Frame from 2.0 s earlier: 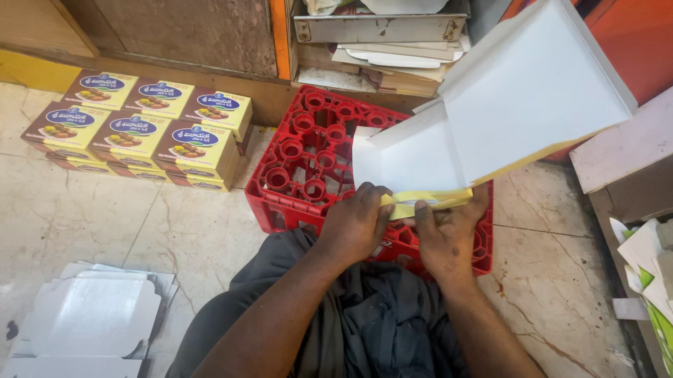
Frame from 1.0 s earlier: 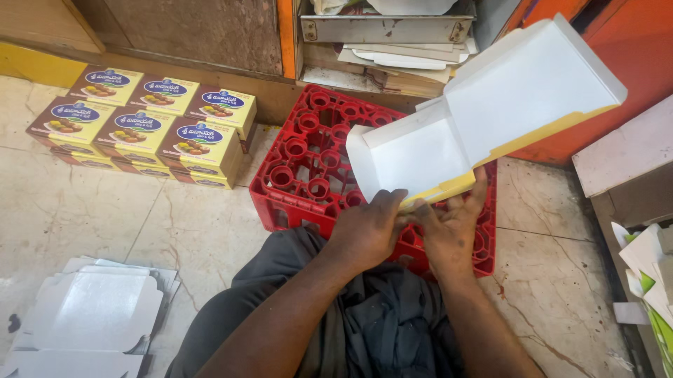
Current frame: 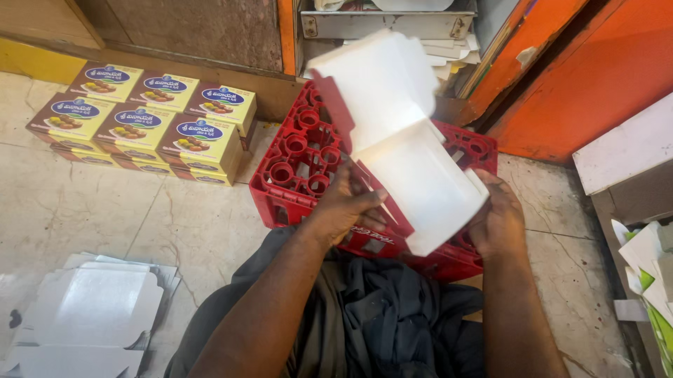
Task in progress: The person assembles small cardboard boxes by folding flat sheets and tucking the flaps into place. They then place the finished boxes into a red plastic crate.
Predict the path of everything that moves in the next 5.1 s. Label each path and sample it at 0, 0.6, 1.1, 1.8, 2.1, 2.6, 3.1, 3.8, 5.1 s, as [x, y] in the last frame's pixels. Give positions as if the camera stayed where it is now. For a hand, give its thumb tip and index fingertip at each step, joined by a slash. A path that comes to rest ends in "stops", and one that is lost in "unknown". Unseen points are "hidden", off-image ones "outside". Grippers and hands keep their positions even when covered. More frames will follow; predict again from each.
yellow and maroon printed cardboard box: [397, 147] [371, 137] [377, 137] [378, 146] [353, 154] [405, 149] [406, 147] [408, 150] [409, 164]
left hand: [384, 192]/[355, 157] [379, 182]/[336, 154] [386, 188]/[342, 155] [386, 176]/[351, 151] [334, 151]/[302, 143] [388, 197]/[366, 143] [382, 194]/[385, 156] [388, 202]/[399, 171] [381, 193]/[382, 163]
right hand: [489, 180]/[475, 171] [417, 199]/[429, 198] [416, 200]/[424, 196] [404, 208]/[417, 203] [394, 219]/[402, 189] [419, 194]/[449, 166] [415, 197]/[452, 169] [416, 197]/[461, 167] [447, 188]/[468, 163]

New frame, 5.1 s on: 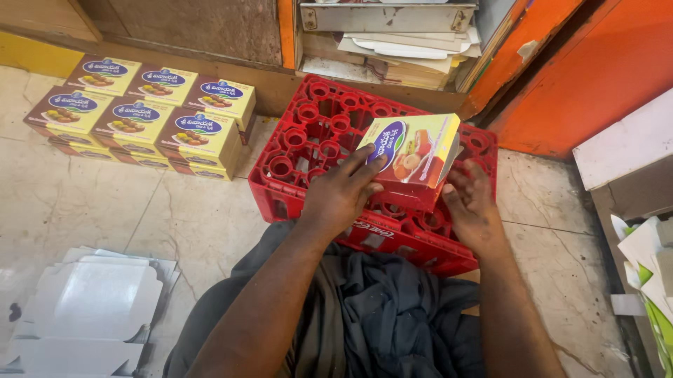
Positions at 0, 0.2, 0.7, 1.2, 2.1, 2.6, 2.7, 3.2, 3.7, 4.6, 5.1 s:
yellow and maroon printed cardboard box: [410, 160] [409, 155] [415, 149] [414, 151] [416, 177] [413, 169] [415, 168] [411, 167] [412, 170] [423, 174] [422, 176]
left hand: [381, 189]/[383, 159] [386, 195]/[385, 163] [390, 191]/[389, 164] [392, 196]/[393, 170] [401, 212]/[395, 185] [390, 199]/[393, 188] [394, 209]/[392, 189] [387, 198]/[389, 192] [384, 197]/[379, 189] [427, 216]/[397, 164] [403, 195]/[399, 167]
right hand: [448, 184]/[470, 159] [450, 183]/[452, 163] [422, 190]/[463, 166] [424, 195]/[461, 166] [449, 207]/[451, 177] [451, 200]/[457, 179] [453, 200]/[459, 179] [446, 201]/[451, 181] [468, 183]/[469, 170] [427, 206]/[427, 177] [426, 204]/[431, 177]

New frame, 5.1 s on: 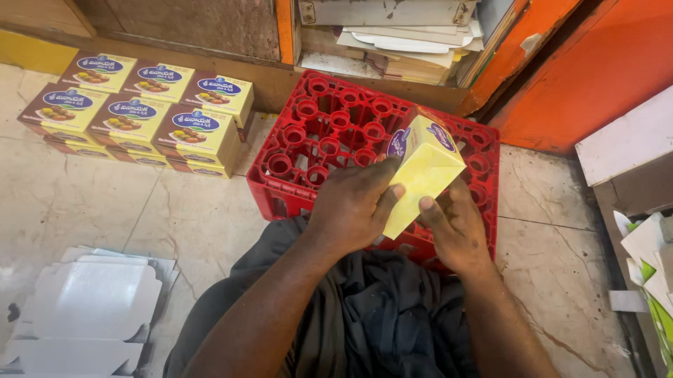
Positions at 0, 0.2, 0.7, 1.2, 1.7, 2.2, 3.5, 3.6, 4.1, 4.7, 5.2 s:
yellow and maroon printed cardboard box: [421, 170] [423, 173] [426, 168] [401, 178] [401, 168] [508, 142] [545, 173] [545, 172] [557, 161] [531, 171] [531, 171]
left hand: [401, 189]/[397, 161] [394, 184]/[395, 162] [402, 191]/[405, 167] [384, 184]/[377, 166] [380, 193]/[383, 174] [380, 185]/[375, 165] [395, 185]/[391, 176] [395, 186]/[391, 178] [402, 183]/[393, 174] [284, 208]/[282, 200] [144, 330]/[124, 326]
right hand: [425, 199]/[430, 171] [439, 198]/[429, 178] [456, 187]/[445, 167] [418, 225]/[414, 190] [413, 207]/[433, 166] [519, 181]/[548, 165] [515, 198]/[543, 185] [517, 197]/[544, 185] [522, 163]/[538, 155] [339, 211]/[353, 186] [343, 208]/[355, 187]

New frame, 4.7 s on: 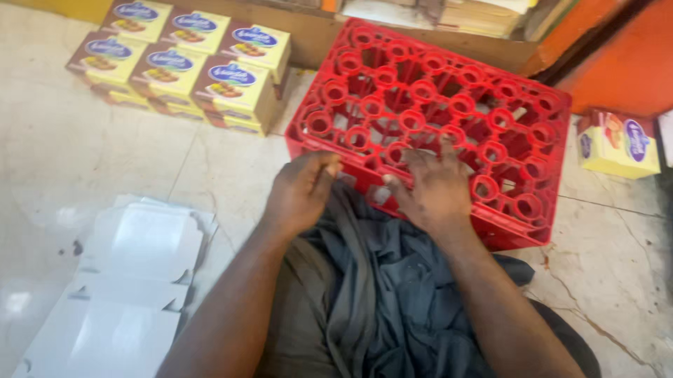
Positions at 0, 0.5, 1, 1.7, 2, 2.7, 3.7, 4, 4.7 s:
flat white and yellow box sheet: [121, 299] [121, 299] [121, 299] [102, 257] [276, 137] [450, 125] [455, 104] [450, 100] [443, 102]
left hand: [331, 172]/[329, 163] [193, 274]/[177, 269] [189, 255]/[187, 259] [100, 228]/[87, 238] [248, 194]/[236, 213] [375, 195]/[389, 176] [403, 191]/[414, 186] [404, 181]/[411, 180] [406, 185]/[408, 177]
right hand: [390, 180]/[407, 153] [394, 177]/[409, 154] [393, 181]/[411, 159] [390, 183]/[407, 158] [453, 165]/[470, 144] [464, 220]/[477, 179] [455, 195]/[464, 191] [443, 196]/[450, 186] [443, 191]/[440, 183]

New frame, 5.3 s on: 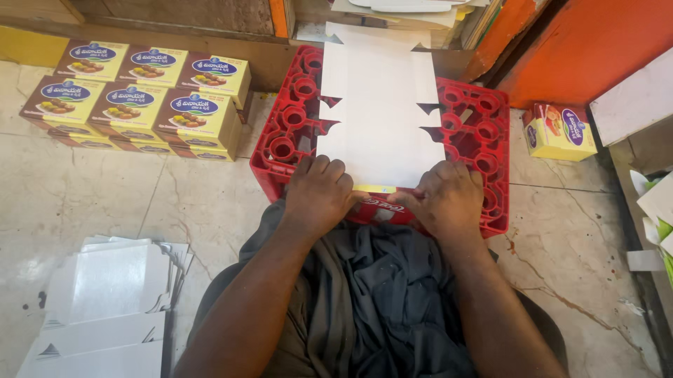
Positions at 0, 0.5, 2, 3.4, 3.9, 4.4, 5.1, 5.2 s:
flat white and yellow box sheet: [380, 109] [387, 116] [318, 141] [332, 144] [340, 145] stops
left hand: [363, 199]/[344, 191] [368, 209]/[365, 174] [388, 173]/[378, 162] [378, 182]/[379, 145] [372, 179]/[365, 148] [362, 193]/[360, 184] [369, 172]/[359, 140] [369, 172]/[358, 141]
right hand: [394, 197]/[423, 194] [414, 203]/[409, 194] [408, 184]/[414, 164] [369, 226]/[392, 170] [371, 223]/[394, 172] [374, 216]/[386, 172] [356, 223]/[375, 169] [361, 221]/[378, 170]

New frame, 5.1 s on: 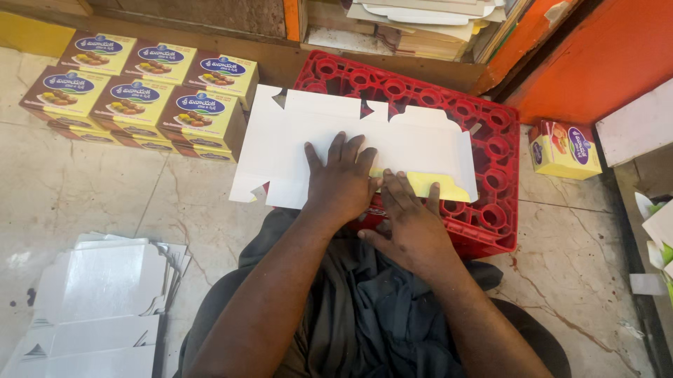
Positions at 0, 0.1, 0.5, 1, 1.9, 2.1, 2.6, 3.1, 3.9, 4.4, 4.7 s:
flat white and yellow box sheet: [355, 153] [352, 152] [356, 153] [366, 155] [381, 150] [381, 150] [395, 156] [398, 154] [422, 161] [442, 158] [442, 159]
left hand: [376, 184]/[368, 152] [376, 184]/[367, 152] [366, 185]/[356, 153] [368, 188]/[364, 157] [348, 192]/[352, 187] [349, 177]/[357, 167] [373, 184]/[375, 151] [342, 175]/[333, 143] [369, 185]/[365, 154] [346, 191]/[344, 182] [352, 175]/[352, 156]
right hand: [362, 235]/[383, 182] [366, 234]/[385, 182] [373, 231]/[386, 186] [371, 237]/[390, 184] [380, 229]/[393, 186] [380, 229]/[394, 188] [361, 237]/[383, 183] [374, 227]/[385, 185] [359, 232]/[376, 182] [378, 222]/[403, 182] [378, 223]/[403, 184]

